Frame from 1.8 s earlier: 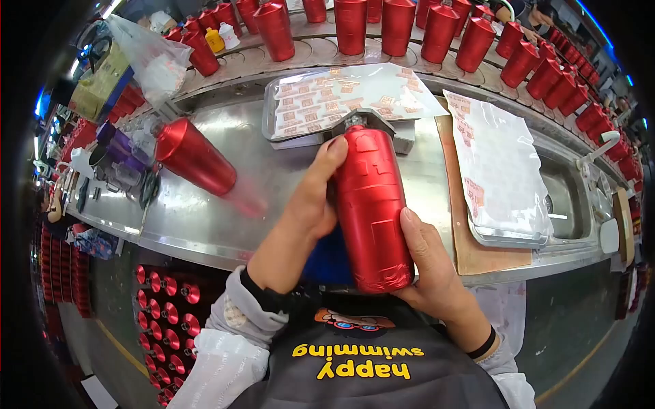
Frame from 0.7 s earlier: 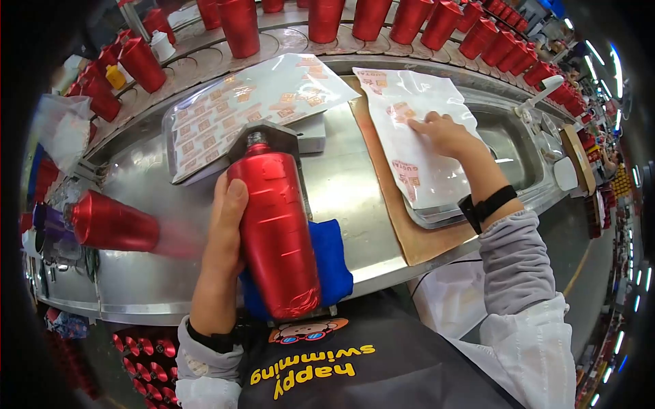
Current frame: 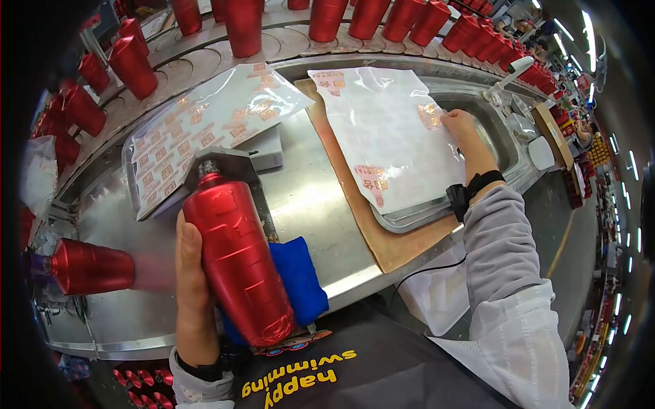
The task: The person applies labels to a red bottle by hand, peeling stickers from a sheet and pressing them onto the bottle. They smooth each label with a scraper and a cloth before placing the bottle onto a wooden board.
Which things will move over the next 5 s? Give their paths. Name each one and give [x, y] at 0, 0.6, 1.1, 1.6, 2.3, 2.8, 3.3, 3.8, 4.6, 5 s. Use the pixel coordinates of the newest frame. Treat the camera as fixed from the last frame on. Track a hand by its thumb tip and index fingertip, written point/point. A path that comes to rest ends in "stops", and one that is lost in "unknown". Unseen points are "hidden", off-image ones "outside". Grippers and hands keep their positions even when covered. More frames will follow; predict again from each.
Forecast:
large gold GUOTAI decal: [430, 117] [369, 104] [330, 116] [348, 101] [197, 262] [195, 254] [192, 251] [193, 250] [207, 242] [206, 239]
left hand: [184, 221]/[214, 199] [184, 223]/[216, 201] [189, 220]/[218, 197] [189, 218]/[224, 199] [167, 241]/[198, 193] [209, 250]/[187, 203] [208, 250]/[186, 200] [216, 252]/[188, 199] [190, 228]/[195, 191] [190, 225]/[194, 190]
right hand: [438, 116]/[443, 120] [377, 93]/[378, 94] [351, 99]/[358, 93] [359, 92]/[362, 90] [234, 213]/[244, 201] [223, 206]/[234, 200] [217, 204]/[231, 192] [219, 203]/[232, 194] [248, 187]/[246, 157] [241, 211]/[244, 176]

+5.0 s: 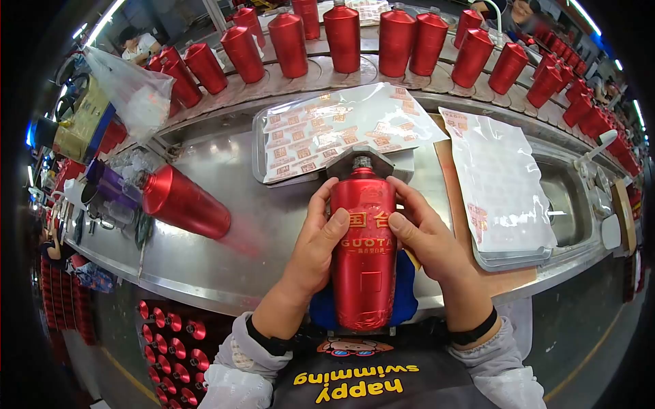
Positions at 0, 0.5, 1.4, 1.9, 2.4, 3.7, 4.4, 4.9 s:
yellow plastic scraper: hidden hidden hidden hidden hidden [437, 203] [408, 201] [422, 222]
left hand: [342, 209]/[341, 182] [336, 212]/[335, 181] [356, 177]/[349, 168] [351, 188]/[342, 160] [359, 183]/[354, 160] [378, 216]/[389, 185] [363, 281]/[334, 200] [376, 281]/[390, 214]
right hand: [393, 214]/[388, 186] [392, 219]/[390, 187] [393, 202]/[392, 175] [387, 186]/[378, 175] [376, 188]/[372, 176] [437, 191]/[442, 176] [409, 185]/[410, 177] [427, 200]/[424, 194]

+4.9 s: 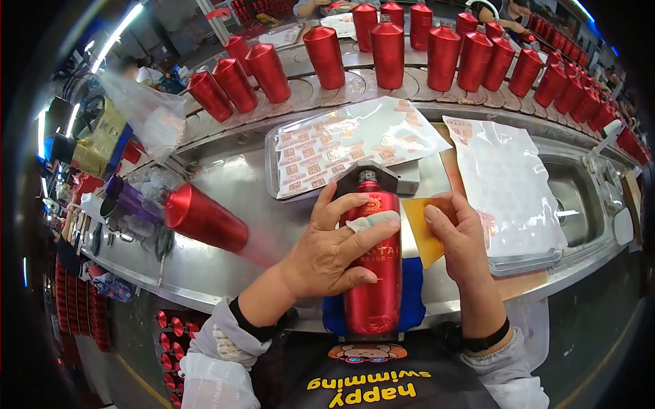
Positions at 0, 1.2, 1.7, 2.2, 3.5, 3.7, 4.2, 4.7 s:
yellow plastic scraper: [425, 229] [420, 252] [433, 235] hidden [400, 262] [407, 264] [404, 265] [420, 211]
left hand: [380, 285]/[392, 223] [390, 286]/[391, 233] [395, 324]/[407, 266] [374, 281]/[368, 222] [374, 314]/[356, 240] [363, 314]/[360, 249] [379, 235]/[392, 195] [319, 232]/[319, 198]
right hand: [427, 209]/[425, 202] [415, 236]/[407, 228] [438, 212]/[434, 209] [403, 251]/[386, 223] [404, 241]/[405, 235] [408, 245]/[407, 241] [407, 248]/[407, 240] [424, 214]/[420, 190]

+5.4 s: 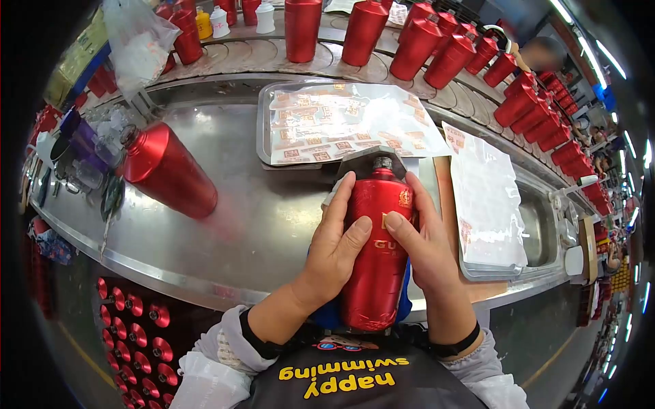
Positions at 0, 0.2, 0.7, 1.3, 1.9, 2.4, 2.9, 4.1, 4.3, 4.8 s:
red metallic bottle: [377, 248] [374, 249] [373, 248] [382, 252] [375, 248] [373, 246] [367, 243] [344, 212] [341, 214] [336, 215]
large gold GUOTAI decal: [397, 225] [394, 223] [382, 223] [395, 224] [388, 222] [387, 227] [378, 222] [352, 182] [348, 183] [343, 184]
yellow plastic scraper: [435, 203] [433, 199] [425, 190] [442, 227] [458, 215] hidden hidden hidden hidden hidden
small square gold decal: hidden hidden hidden hidden hidden [421, 116] [452, 133] [353, 235] [348, 236] [342, 237]
left hand: [364, 219]/[352, 178] [360, 217]/[350, 178] [353, 209]/[355, 180] [406, 293]/[417, 249] [355, 303]/[350, 244] [348, 286]/[344, 236] [337, 274]/[331, 229] [355, 224]/[319, 179] [356, 227]/[318, 180] [353, 222]/[314, 180]
right hand: [388, 215]/[404, 176] [393, 220]/[408, 177] [422, 186]/[426, 177] [449, 214]/[448, 207] [465, 203]/[465, 191] [415, 114]/[420, 122] [453, 135]/[460, 139] [372, 224]/[377, 225] [363, 242]/[374, 232] [357, 248]/[371, 235]

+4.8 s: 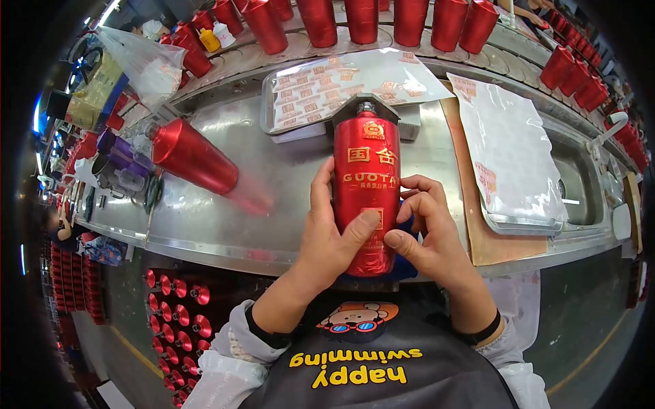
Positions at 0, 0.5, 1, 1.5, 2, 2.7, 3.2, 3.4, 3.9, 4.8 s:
yellow plastic scraper: hidden hidden hidden [421, 227] [412, 223] [428, 240] [429, 245] [429, 246] [423, 255] [427, 257]
left hand: [376, 212]/[335, 161] [373, 207]/[336, 161] [349, 209]/[330, 163] [365, 243]/[338, 164] [361, 288]/[363, 242] [364, 240]/[381, 223] [370, 244]/[390, 245] [376, 244]/[389, 245] [371, 235]/[385, 228] [385, 278]/[393, 251]
right hand: [384, 239]/[402, 220] [385, 238]/[401, 221] [393, 222]/[408, 200] [423, 226]/[430, 210] [417, 230]/[422, 219] [429, 227]/[429, 212] [430, 231]/[430, 216] [429, 232]/[429, 217] [421, 240]/[418, 228] [428, 241]/[424, 231]

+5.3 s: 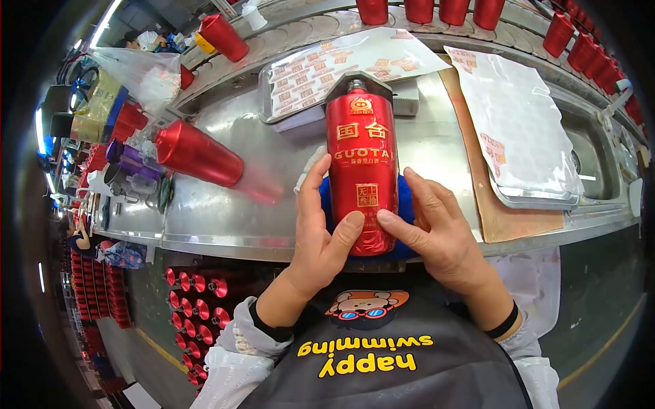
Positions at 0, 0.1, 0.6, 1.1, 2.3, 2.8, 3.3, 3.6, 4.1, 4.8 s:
yellow plastic scraper: [420, 228] [420, 227] [417, 225] [430, 223] [405, 192] [409, 193] [413, 194] [415, 193] [415, 196] [421, 196]
left hand: [357, 213]/[328, 159] [354, 212]/[326, 159] [375, 256]/[366, 195] [373, 274]/[385, 242] [356, 213]/[326, 158] [354, 214]/[328, 156] [357, 216]/[328, 155] [366, 225]/[325, 155] [374, 221]/[339, 139] [373, 281]/[390, 237]
right hand: [412, 230]/[383, 210] [426, 222]/[404, 195] [424, 211]/[425, 194] [435, 206]/[439, 189] [384, 212]/[402, 156] [373, 226]/[397, 146] [390, 222]/[398, 145] [397, 220]/[407, 148] [393, 215]/[411, 147] [416, 197]/[427, 148]

